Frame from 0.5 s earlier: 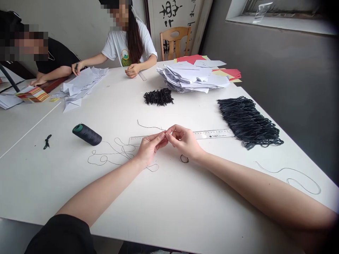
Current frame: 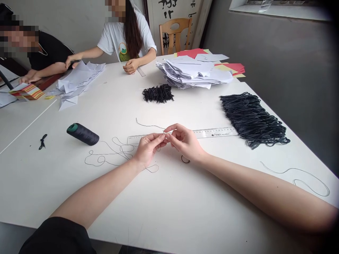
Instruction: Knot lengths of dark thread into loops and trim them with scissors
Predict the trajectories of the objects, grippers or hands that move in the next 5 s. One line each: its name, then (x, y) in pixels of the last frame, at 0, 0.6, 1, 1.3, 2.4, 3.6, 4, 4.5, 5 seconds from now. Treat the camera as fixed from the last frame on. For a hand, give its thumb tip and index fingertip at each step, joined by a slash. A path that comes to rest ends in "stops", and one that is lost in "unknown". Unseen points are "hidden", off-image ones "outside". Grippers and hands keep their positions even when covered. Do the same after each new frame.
length of dark cord: (162, 128) (161, 129) (161, 129) (161, 129) (160, 129) (197, 116) (180, 137) (171, 137) (172, 136)
left hand: (165, 135)/(167, 137) (166, 137)/(169, 146) (166, 138)/(165, 148) (164, 137)/(166, 142) (164, 138)/(167, 141) (167, 142)/(166, 148) (166, 141)/(165, 146) (162, 141)/(164, 134) (169, 143)/(169, 147)
right hand: (165, 134)/(166, 134) (164, 133)/(165, 138) (165, 132)/(166, 138) (165, 132)/(165, 139) (164, 132)/(163, 133) (239, 61)/(230, 78) (177, 131)/(171, 124) (175, 134)/(174, 138) (179, 132)/(179, 136)

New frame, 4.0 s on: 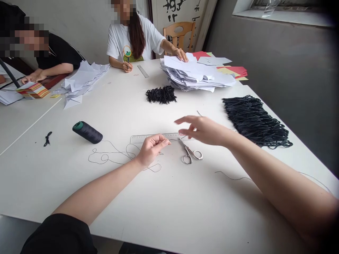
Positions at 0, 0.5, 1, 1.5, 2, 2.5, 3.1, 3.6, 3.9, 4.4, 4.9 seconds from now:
length of dark cord: (184, 137) (176, 137) (176, 136) (180, 134) (200, 122) (183, 146) (191, 128) (191, 133) (188, 135) (190, 133) (185, 135)
left hand: (169, 140)/(169, 146) (165, 140)/(168, 134) (173, 143)/(172, 147) (172, 147)/(168, 151) (176, 154)/(177, 145) (176, 147)/(177, 144) (173, 142)/(171, 146) (171, 136)/(166, 141) (174, 143)/(172, 147) (175, 146)/(173, 150) (175, 146)/(172, 150)
right hand: (181, 132)/(175, 124) (179, 134)/(178, 138) (183, 132)/(182, 136) (190, 128)/(189, 131) (210, 107)/(207, 112) (180, 139)/(179, 143) (197, 124)/(195, 118) (196, 156)/(196, 156) (184, 141)/(181, 136) (178, 143)/(179, 148) (183, 137)/(181, 137)

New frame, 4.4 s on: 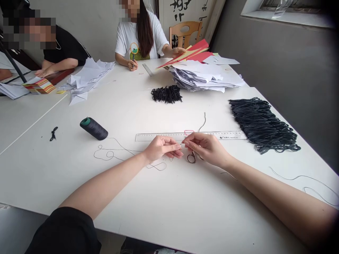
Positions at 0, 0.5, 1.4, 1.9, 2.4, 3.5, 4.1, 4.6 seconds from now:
small metal scissors: (192, 152) (192, 152) (191, 151) (199, 154) (194, 150) (189, 161) (192, 167) (192, 150)
right hand: (185, 142)/(185, 147) (190, 137)/(187, 137) (197, 156)/(200, 152) (208, 157)/(206, 154) (200, 159)/(204, 156) (187, 169)/(204, 173) (202, 172)/(202, 172) (201, 155)/(198, 154)

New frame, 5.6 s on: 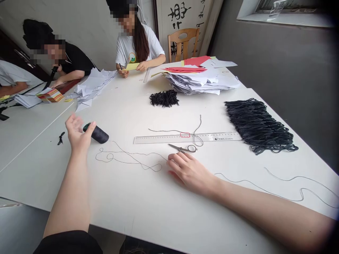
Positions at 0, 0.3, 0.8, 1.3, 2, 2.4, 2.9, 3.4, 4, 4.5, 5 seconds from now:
long thin dark thread: (130, 157) (130, 157) (130, 157) (130, 157) (125, 156) (121, 157) (122, 154) (125, 153) stops
length of dark cord: (192, 134) (192, 134) (192, 134) (192, 134) (192, 134) (193, 132) (170, 135) (171, 129) stops
left hand: (95, 123)/(75, 115) (105, 126)/(99, 123) (103, 126)/(99, 124) (131, 133)/(130, 124) (169, 162)/(168, 168) (163, 159)/(166, 160) (175, 129)/(174, 134) (173, 134)/(173, 143) (176, 136)/(177, 144) stops
right hand: (170, 170)/(170, 167) (172, 166)/(173, 164) (179, 159)/(176, 164) (183, 150)/(182, 154) (180, 137)/(183, 135) (202, 123)/(201, 122) (173, 134)/(174, 136) (176, 136)/(176, 137) (177, 132)/(178, 139) stops

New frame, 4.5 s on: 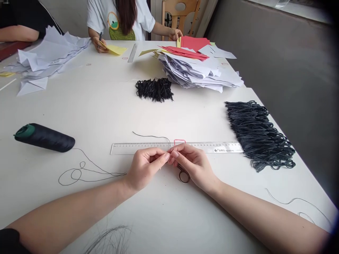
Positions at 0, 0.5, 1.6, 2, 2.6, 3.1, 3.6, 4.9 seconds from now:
long thin dark thread: (94, 172) (94, 172) (95, 171) (94, 171) (94, 172) (94, 172) (94, 171) (113, 179)
length of dark cord: (166, 139) (166, 139) (167, 140) (167, 139) (167, 140) (167, 140) (167, 140) (188, 150)
right hand: (173, 151)/(171, 157) (173, 151)/(172, 158) (171, 152)/(173, 159) (173, 151)/(174, 158) (172, 152)/(163, 153) (171, 152)/(164, 153) (172, 152)/(168, 153) (197, 134)/(192, 122)

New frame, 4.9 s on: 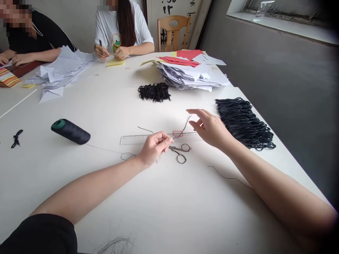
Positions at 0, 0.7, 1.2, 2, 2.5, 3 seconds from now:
long thin dark thread: (127, 155) (131, 157) (131, 151) (145, 161) (146, 171) (144, 164)
length of dark cord: (183, 131) (183, 131) (187, 135) (222, 112) (179, 167) (189, 122)
left hand: (173, 138)/(170, 144) (176, 145)/(174, 151) (174, 148)/(174, 130) (157, 162)/(157, 161) (184, 154)/(187, 147) (174, 148)/(173, 152)
right hand: (190, 122)/(186, 113) (196, 111)/(198, 116) (200, 129)/(198, 134) unknown

